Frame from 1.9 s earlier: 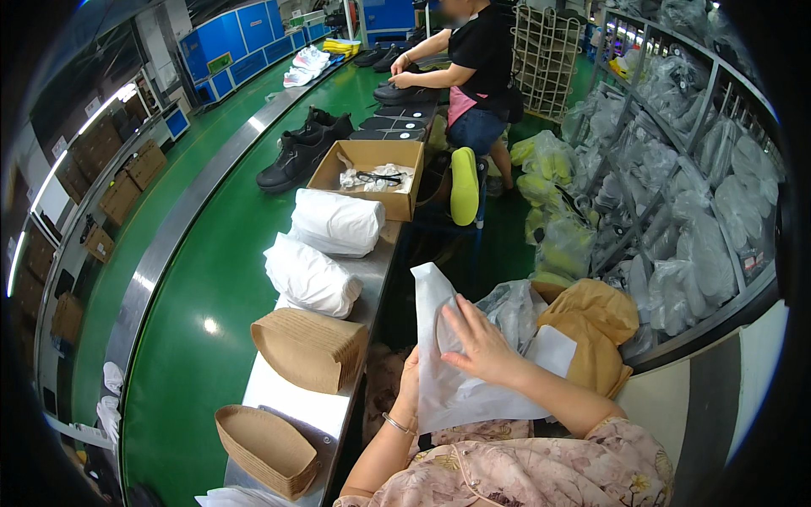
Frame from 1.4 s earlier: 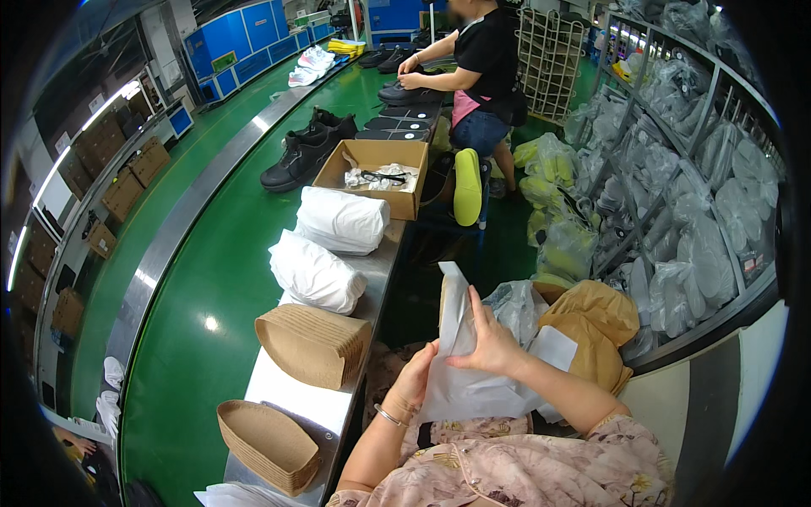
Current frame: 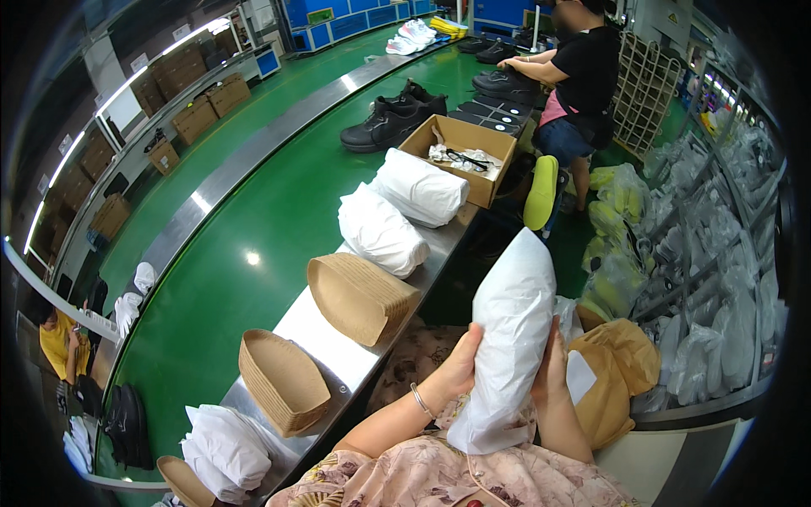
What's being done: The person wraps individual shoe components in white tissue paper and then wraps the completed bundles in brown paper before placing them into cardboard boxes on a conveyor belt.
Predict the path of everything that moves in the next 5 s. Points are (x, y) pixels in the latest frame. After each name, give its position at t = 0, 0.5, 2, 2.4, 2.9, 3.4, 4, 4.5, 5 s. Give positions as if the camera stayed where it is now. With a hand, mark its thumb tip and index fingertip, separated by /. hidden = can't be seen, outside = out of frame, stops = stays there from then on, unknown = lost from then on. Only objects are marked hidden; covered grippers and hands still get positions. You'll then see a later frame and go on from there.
shoe insert wrapped in white tissue: (512, 327) (506, 335) (474, 292) (472, 295) (497, 288) (460, 274) (514, 252) (464, 344) (451, 261)
left hand: (473, 323)/(509, 322) (488, 357)/(518, 336) (494, 334)/(488, 300) (481, 337)/(495, 302) (505, 333)/(506, 304) (477, 314)/(473, 283) (479, 303)/(419, 260) (374, 307)/(395, 306) (404, 196)/(392, 219)
right hand: (559, 320)/(530, 312) (539, 301)/(523, 300) (524, 335)/(539, 312) (540, 335)/(527, 308) (564, 345)/(534, 315) (535, 331)/(538, 298) (516, 325)/(554, 288) (488, 399)/(528, 319) (457, 301)/(491, 263)

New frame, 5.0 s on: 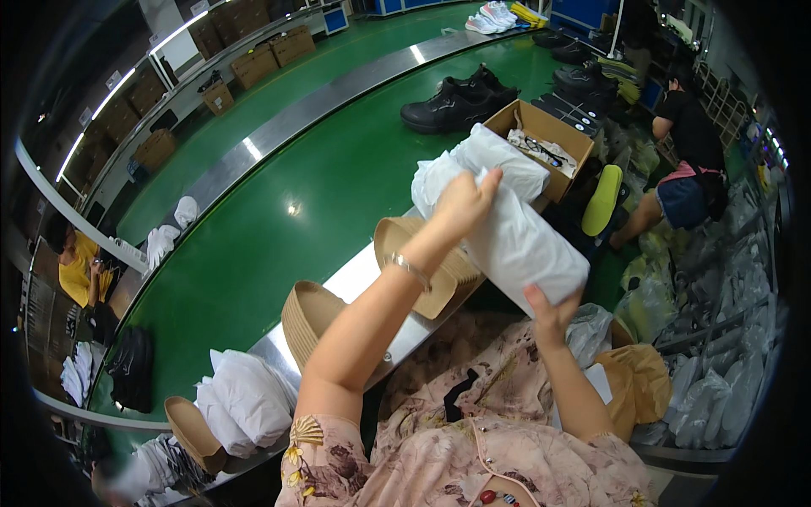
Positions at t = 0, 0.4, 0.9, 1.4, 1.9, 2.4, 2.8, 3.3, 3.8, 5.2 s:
shoe insert wrapped in white tissue: (525, 247) (462, 209) (482, 205) (470, 196) stops
brown cardboard shoe insert: (416, 264) (416, 264) (416, 264) (416, 264) (416, 264) (406, 263) (379, 265) (442, 274) (543, 351) (532, 363)
white tissue paper sheet: (596, 388) (596, 388) (596, 388) (596, 388) (596, 388) (596, 388) (596, 388) (596, 388) (596, 388) (568, 401)
left hand: (494, 173)/(473, 193) (445, 155)/(437, 168) (452, 150)/(430, 158) (358, 212)/(343, 193) (416, 277)/(393, 262) (422, 241)/(434, 246) (414, 257)/(418, 267) (399, 289)/(422, 269) (524, 322)/(537, 329) (523, 341)/(528, 347)
right hand: (527, 289)/(562, 257) (466, 236)/(507, 210) (481, 235)/(517, 206) (483, 273)/(486, 253) (453, 284)/(443, 260) (435, 255)/(436, 232) (439, 243)/(438, 228) (513, 311)/(496, 252) (584, 383)/(583, 376) (557, 407)/(553, 407)

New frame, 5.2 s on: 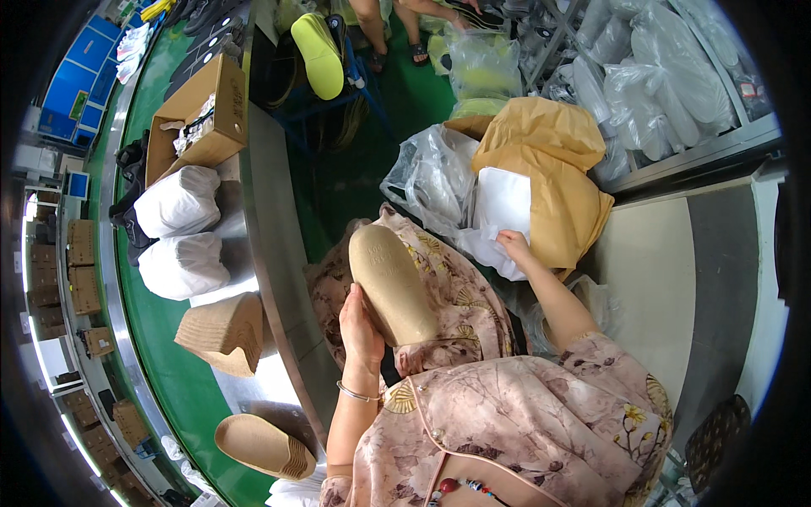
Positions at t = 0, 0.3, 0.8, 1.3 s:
brown cardboard shoe insert: (392, 284) (401, 284) (408, 282) (418, 281)
left hand: (355, 286)/(371, 277) (369, 285)/(383, 282) (376, 283)/(389, 282) (387, 278)/(398, 279)
right hand: (495, 237)/(493, 239) (501, 233)/(500, 234) (505, 195)/(502, 194) (472, 200)/(468, 200)

